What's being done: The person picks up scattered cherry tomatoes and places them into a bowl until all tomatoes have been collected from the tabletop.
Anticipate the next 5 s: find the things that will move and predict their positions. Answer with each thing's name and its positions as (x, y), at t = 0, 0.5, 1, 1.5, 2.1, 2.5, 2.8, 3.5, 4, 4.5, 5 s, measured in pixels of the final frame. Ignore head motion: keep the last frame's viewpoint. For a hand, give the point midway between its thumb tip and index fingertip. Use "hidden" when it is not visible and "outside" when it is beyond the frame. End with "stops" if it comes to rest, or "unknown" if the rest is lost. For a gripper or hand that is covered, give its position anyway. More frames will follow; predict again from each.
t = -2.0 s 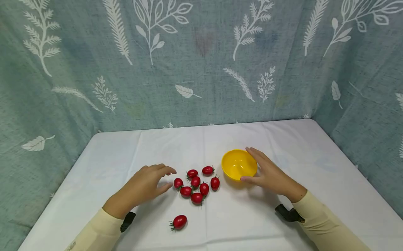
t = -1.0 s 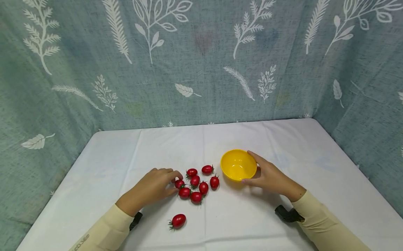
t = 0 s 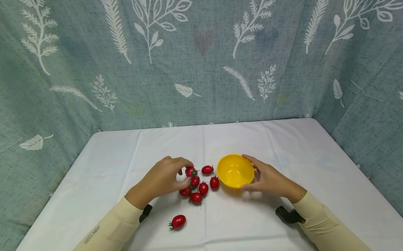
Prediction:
red cherry tomato: (190, 172) (208, 166) (224, 167) (230, 169) (231, 172) stops
left hand: (183, 173) (201, 168) (217, 169) (224, 170) (225, 173) (225, 173) (225, 173) (206, 164) (185, 170) (175, 185) (178, 189)

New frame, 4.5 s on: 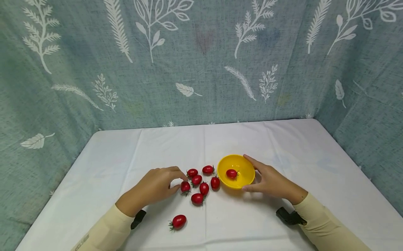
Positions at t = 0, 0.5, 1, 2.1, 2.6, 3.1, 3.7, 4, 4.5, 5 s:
red cherry tomato: (185, 187) (186, 187) (185, 187) (193, 175) (211, 167) (222, 167) (226, 168) (228, 168) (229, 170) (230, 173)
left hand: (176, 185) (178, 189) (179, 189) (187, 176) (204, 170) (216, 168) (220, 170) (222, 170) stops

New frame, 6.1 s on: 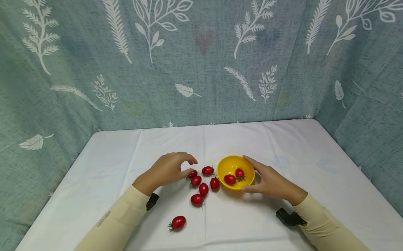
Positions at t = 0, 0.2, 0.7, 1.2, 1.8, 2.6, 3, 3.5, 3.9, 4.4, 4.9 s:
red cherry tomato: (193, 174) (193, 174) (192, 174) (193, 173) (191, 172) (202, 164) (211, 162) (222, 164) (228, 167) (229, 168) (230, 171)
left hand: (187, 168) (184, 173) (184, 176) (186, 176) (185, 175) (195, 167) (204, 165) (215, 166) (221, 169) (223, 170) (224, 171)

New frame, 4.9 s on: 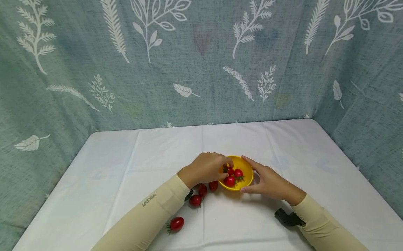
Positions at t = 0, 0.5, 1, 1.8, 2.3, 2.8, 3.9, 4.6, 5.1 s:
red cherry tomato: (206, 171) (206, 171) (206, 171) (206, 171) (206, 171) (207, 170) (211, 161) (215, 161) (223, 165)
left hand: (223, 172) (223, 173) (217, 169) (192, 170) (198, 172) (200, 173) (205, 163) (209, 163) (217, 166)

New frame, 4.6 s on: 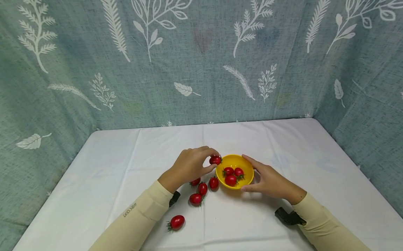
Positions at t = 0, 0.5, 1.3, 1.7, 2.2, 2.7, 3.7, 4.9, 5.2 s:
red cherry tomato: (215, 160) (223, 164) (230, 168) (231, 171) (234, 171) stops
red cherry tomato: (195, 181) (195, 181) (195, 181) (195, 181) (195, 181) (195, 181) (195, 181) (203, 172) (209, 170)
left hand: (209, 162) (217, 164) (224, 171) (225, 173) (220, 170) (199, 170) (188, 184) (197, 175) (203, 173)

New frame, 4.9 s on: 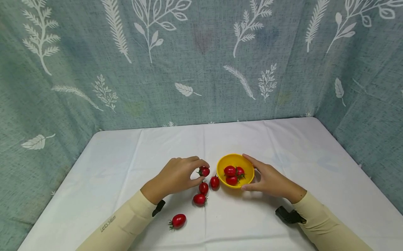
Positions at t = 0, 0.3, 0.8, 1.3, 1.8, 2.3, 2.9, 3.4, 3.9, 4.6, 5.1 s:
red cherry tomato: (204, 172) (210, 169) (219, 169) (225, 171) (228, 172) (226, 171) stops
left hand: (198, 174) (204, 172) (214, 171) (220, 174) (221, 173) (221, 172) (220, 172) (209, 170) (199, 179) (198, 187) (198, 186)

